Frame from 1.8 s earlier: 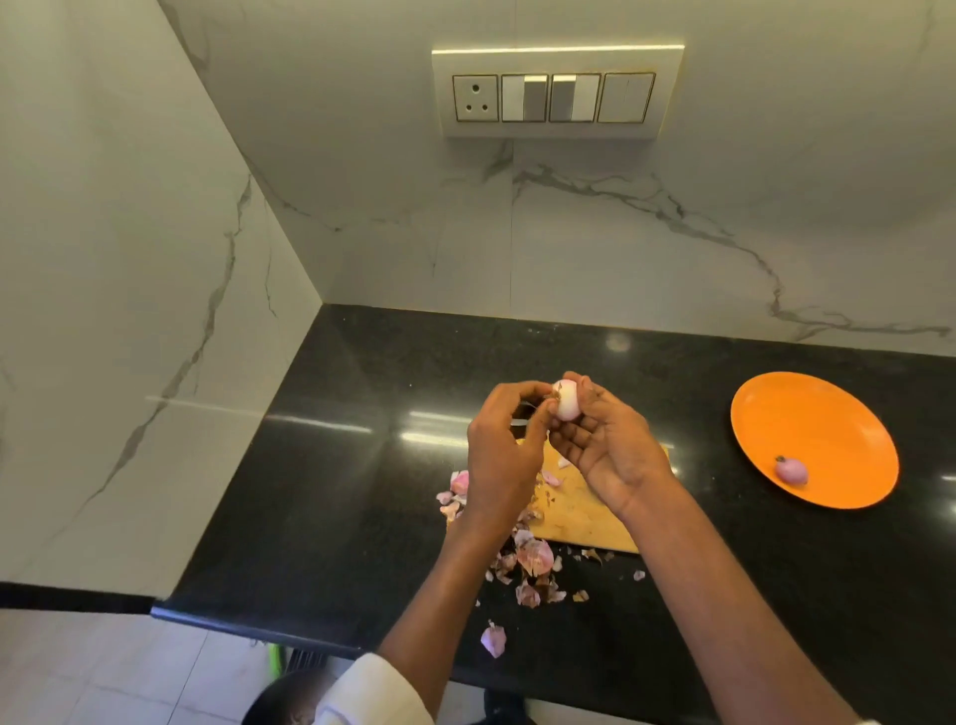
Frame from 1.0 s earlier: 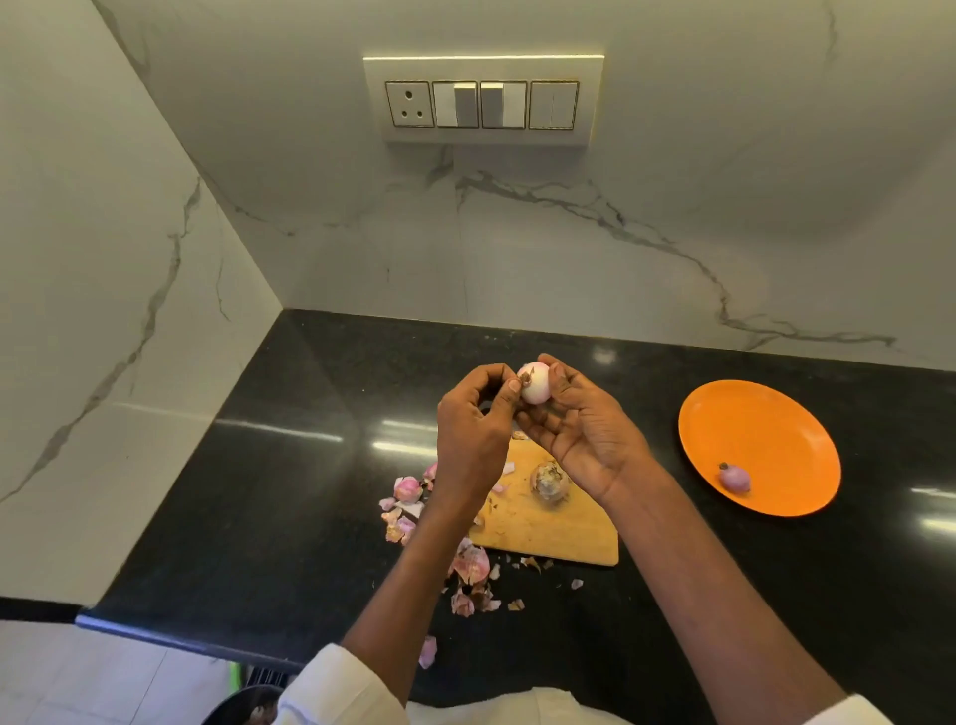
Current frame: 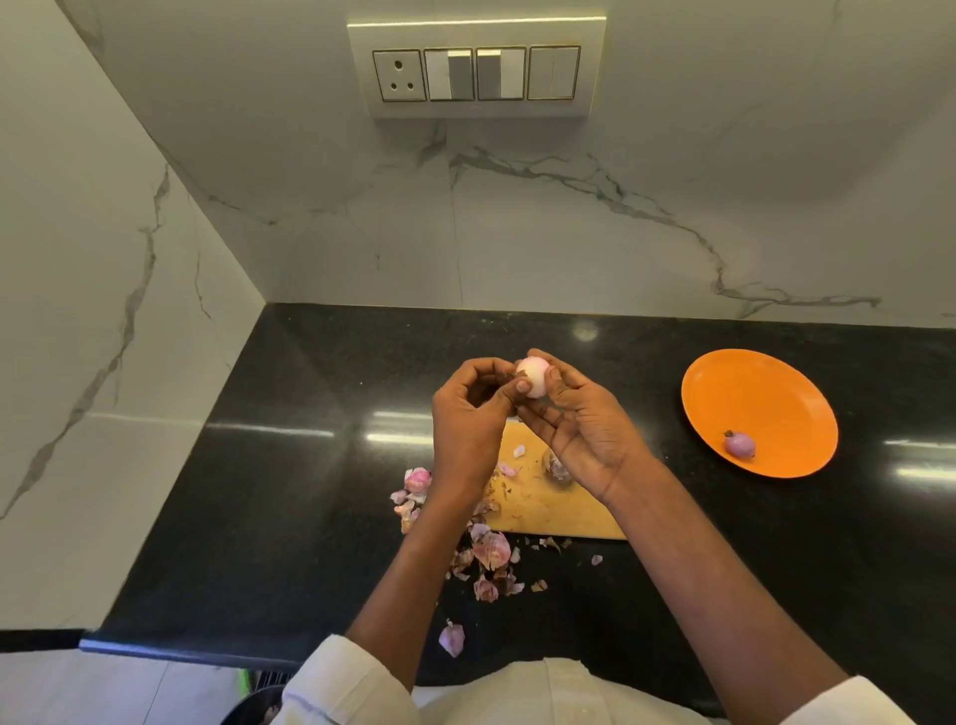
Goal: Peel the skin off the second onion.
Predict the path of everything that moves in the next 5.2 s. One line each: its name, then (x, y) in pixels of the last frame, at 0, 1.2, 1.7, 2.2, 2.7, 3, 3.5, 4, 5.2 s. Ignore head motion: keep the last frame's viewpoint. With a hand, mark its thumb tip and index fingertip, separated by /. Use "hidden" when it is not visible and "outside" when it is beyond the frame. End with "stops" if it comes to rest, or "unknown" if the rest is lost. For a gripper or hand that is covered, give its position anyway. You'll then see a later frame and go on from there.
pale pink peeled onion: (533, 377) (524, 341) (539, 366) (587, 340) (532, 358) (528, 361) (526, 396) (505, 440) (517, 459)
left hand: (517, 385)/(512, 373) (499, 338)/(511, 338) (513, 348)/(533, 345) (571, 344)/(573, 326) (509, 356)/(518, 362) (495, 346)/(507, 346) (483, 371)/(503, 387) (478, 428)/(485, 429) (473, 451)/(491, 455)
right hand: (546, 376)/(530, 360) (534, 341)/(523, 323) (552, 358)/(537, 343) (597, 340)/(580, 323) (543, 352)/(523, 338) (537, 368)/(531, 339) (526, 414)/(536, 370) (509, 458)/(508, 416) (513, 459)/(522, 436)

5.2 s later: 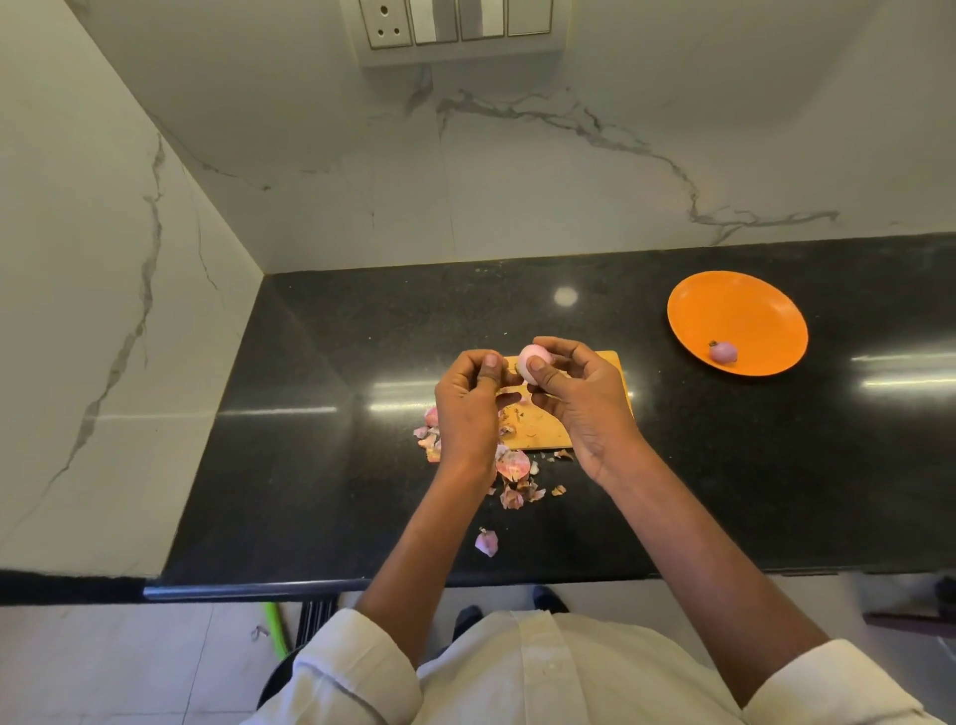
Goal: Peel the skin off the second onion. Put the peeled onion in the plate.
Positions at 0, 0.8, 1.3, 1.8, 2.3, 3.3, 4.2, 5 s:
pale pink peeled onion: (533, 363) (531, 371) (534, 382) (514, 371) (470, 345) (577, 323) (695, 342) (788, 321)
left hand: (493, 362)/(509, 365) (510, 389)/(502, 371) (507, 384)/(514, 371) (519, 374)/(518, 379) (473, 351)/(476, 351) (551, 334)/(569, 331) (674, 336)/(677, 340) (766, 311)/(781, 321)
right hand: (531, 362)/(536, 344) (527, 368)/(535, 355) (547, 350)/(524, 363) (519, 345)/(502, 368) (476, 324)/(454, 338) (577, 311)/(558, 309) (689, 338)/(682, 332) (780, 322)/(775, 312)

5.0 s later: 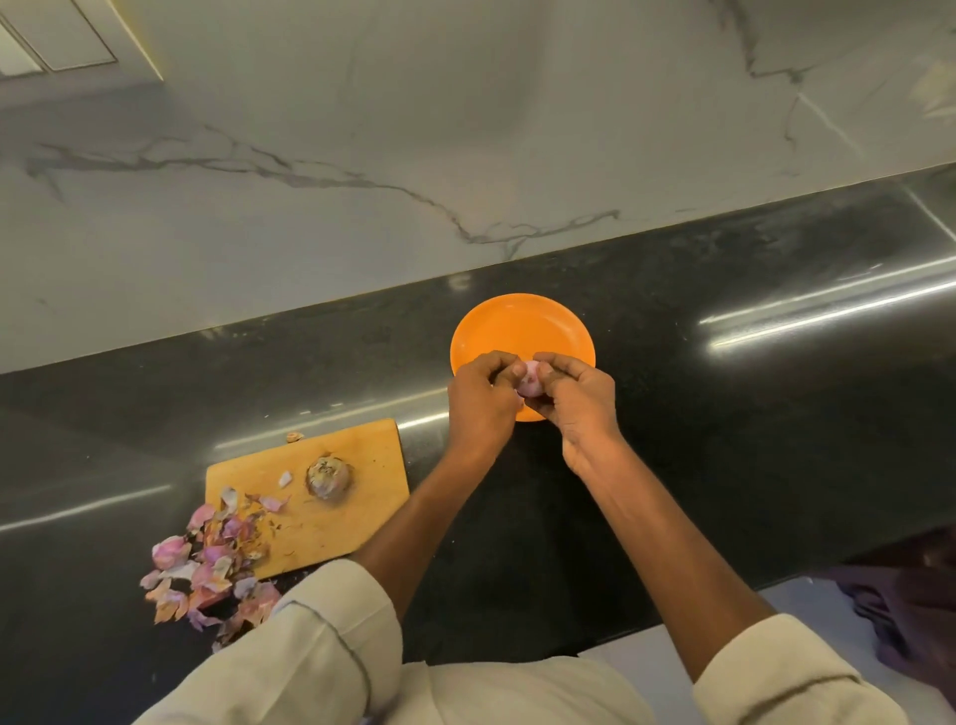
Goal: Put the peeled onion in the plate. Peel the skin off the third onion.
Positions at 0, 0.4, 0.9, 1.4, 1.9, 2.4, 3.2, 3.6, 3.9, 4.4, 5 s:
onion with brownish-pink skin: (329, 478) (329, 478) (329, 478) (323, 484) (291, 506) (272, 504) (262, 533) (212, 557) (213, 556) (219, 536) (227, 534)
left hand: (515, 366)/(530, 377) (457, 395)/(465, 413) (390, 446)/(391, 443) (155, 593)/(162, 580) (220, 529)/(232, 510) (220, 515)/(235, 518) (154, 588)/(166, 585) (171, 580)/(181, 561) (167, 594)/(167, 559) (162, 560)/(161, 545) (159, 560)/(163, 534)
right hand: (540, 369)/(535, 357) (546, 351)/(546, 346) (524, 368)/(526, 353) (298, 503)/(285, 481) (269, 527)/(277, 474) (248, 529)/(244, 499) (249, 530)/(231, 526) (191, 553)/(186, 540) (245, 535)/(220, 537) (197, 552)/(196, 517) (210, 538)/(208, 518)

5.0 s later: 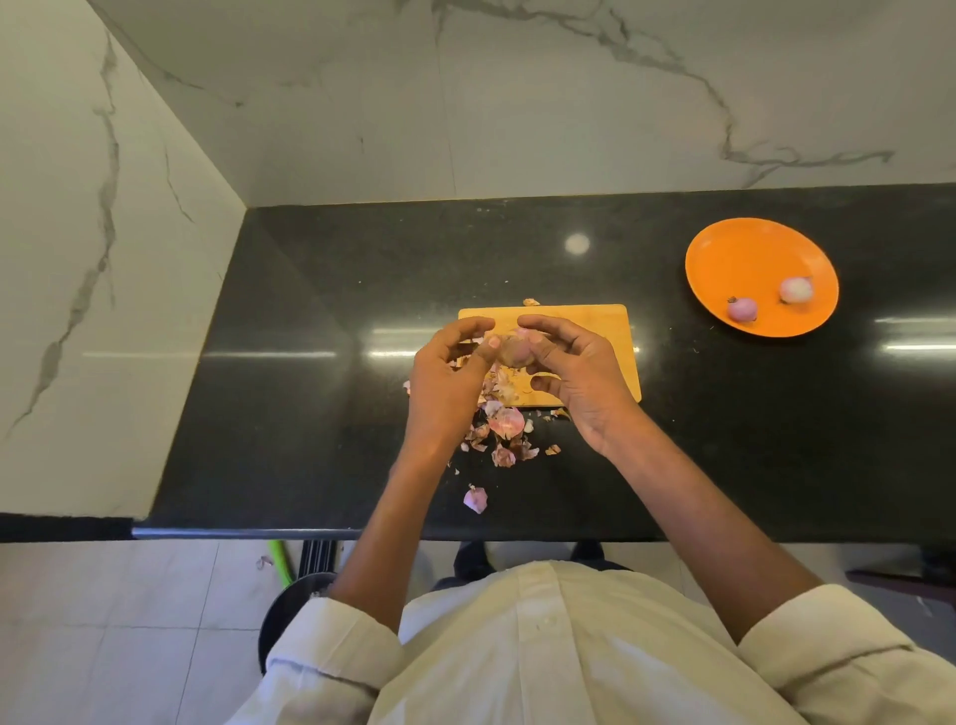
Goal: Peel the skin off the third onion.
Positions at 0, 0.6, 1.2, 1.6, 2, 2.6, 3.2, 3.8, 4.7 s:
left hand: (493, 343)/(491, 326) (510, 358)/(505, 354) (516, 351)/(514, 340) (509, 346)/(521, 353) (482, 349)/(499, 353) (499, 350)/(492, 338) (508, 356)/(500, 336) (523, 349)/(501, 342) (515, 330)/(503, 326)
right hand: (530, 338)/(522, 325) (532, 330)/(511, 335) (532, 341)/(520, 326) (527, 340)/(520, 324) (523, 337)/(511, 323) (522, 322)/(492, 331) (507, 344)/(494, 337) (521, 334)/(505, 327) (521, 315)/(506, 315)

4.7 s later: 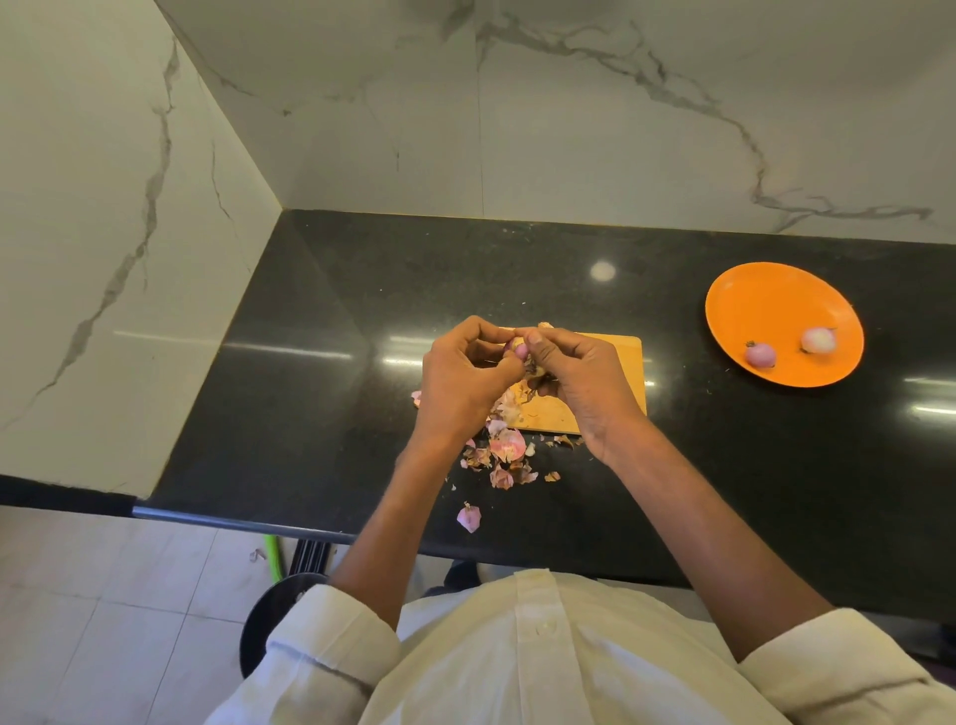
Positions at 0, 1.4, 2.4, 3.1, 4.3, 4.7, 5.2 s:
onion with brownish-pink skin: (521, 356) (503, 371) (503, 359) (510, 363) (518, 345) (510, 328) (515, 336)
left hand: (525, 353)/(513, 348) (482, 347)/(503, 354) (491, 345)/(513, 350) (494, 361)/(511, 341) (510, 345)/(515, 331) (494, 334)/(511, 328) (516, 347)/(514, 321)
right hand: (532, 338)/(517, 336) (526, 359)/(524, 341) (512, 355)/(506, 333) (509, 364)/(513, 342) (536, 338)/(515, 334) (511, 342)/(504, 310) (527, 357)/(507, 314)

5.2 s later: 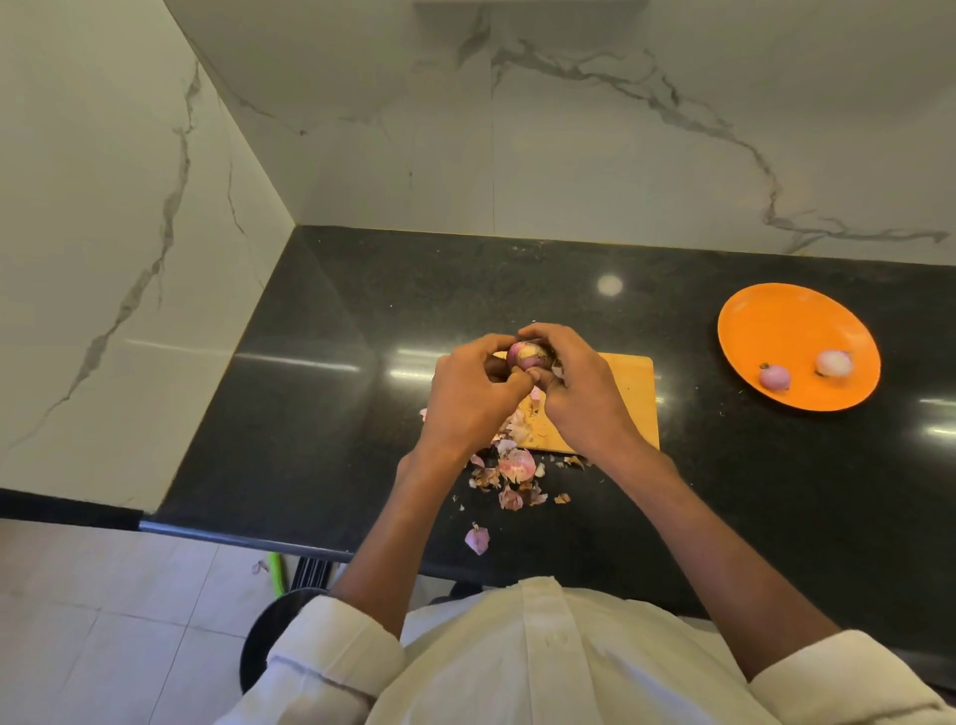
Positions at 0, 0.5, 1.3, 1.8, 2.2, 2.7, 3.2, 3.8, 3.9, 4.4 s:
onion with brownish-pink skin: (527, 357) (527, 366) (520, 372) (508, 389) (520, 394) (507, 385) (505, 398) (499, 389) (497, 396) (498, 401)
left hand: (528, 368)/(526, 342) (539, 374)/(524, 354) (499, 380)/(506, 367) (495, 389)/(495, 366) (496, 397)/(499, 378) (473, 375)/(475, 375) (481, 398)/(485, 387) (460, 395)/(465, 389) (450, 401)/(457, 391) (485, 396)/(475, 379)
right hand: (539, 379)/(520, 335) (533, 376)/(523, 342) (534, 369)/(515, 362) (518, 385)/(503, 372) (532, 373)/(503, 375) (527, 380)/(502, 364) (512, 391)/(497, 378) (506, 390)/(498, 379) (507, 399)/(495, 380) (507, 404)/(499, 385)

